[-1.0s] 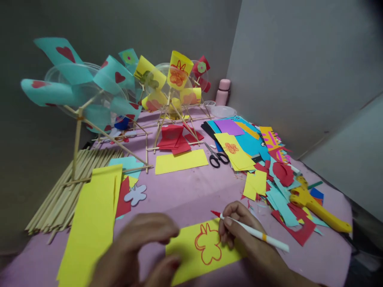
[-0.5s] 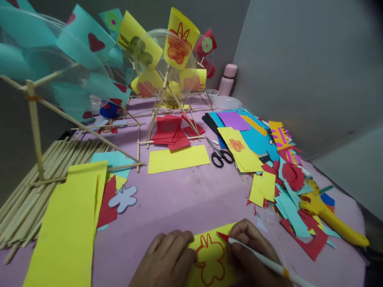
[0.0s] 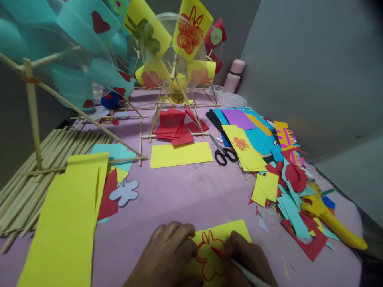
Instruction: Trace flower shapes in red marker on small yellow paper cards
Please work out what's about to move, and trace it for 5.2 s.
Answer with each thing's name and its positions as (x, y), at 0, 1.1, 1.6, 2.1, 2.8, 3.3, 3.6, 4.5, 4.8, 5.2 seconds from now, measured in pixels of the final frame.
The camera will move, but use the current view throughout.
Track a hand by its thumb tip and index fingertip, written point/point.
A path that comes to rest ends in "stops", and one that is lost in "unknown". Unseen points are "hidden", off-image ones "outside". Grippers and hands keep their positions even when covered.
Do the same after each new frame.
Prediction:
white marker with red tip: (247, 273) (255, 286) (258, 286) outside outside outside outside outside stops
left hand: (190, 277)/(194, 252) (191, 275)/(204, 245) (193, 278)/(203, 247) (195, 280)/(205, 244) (194, 276)/(203, 245) (197, 276)/(203, 246) (199, 276)/(204, 245) (203, 275)/(204, 247) stops
right hand: (222, 259)/(230, 264) (228, 262)/(229, 271) (226, 260)/(230, 269) (224, 261)/(226, 269) (223, 259)/(225, 267) (221, 258)/(224, 267) (222, 258)/(222, 267) (220, 262)/(216, 272) (217, 266)/(214, 274) (218, 266)/(214, 277)

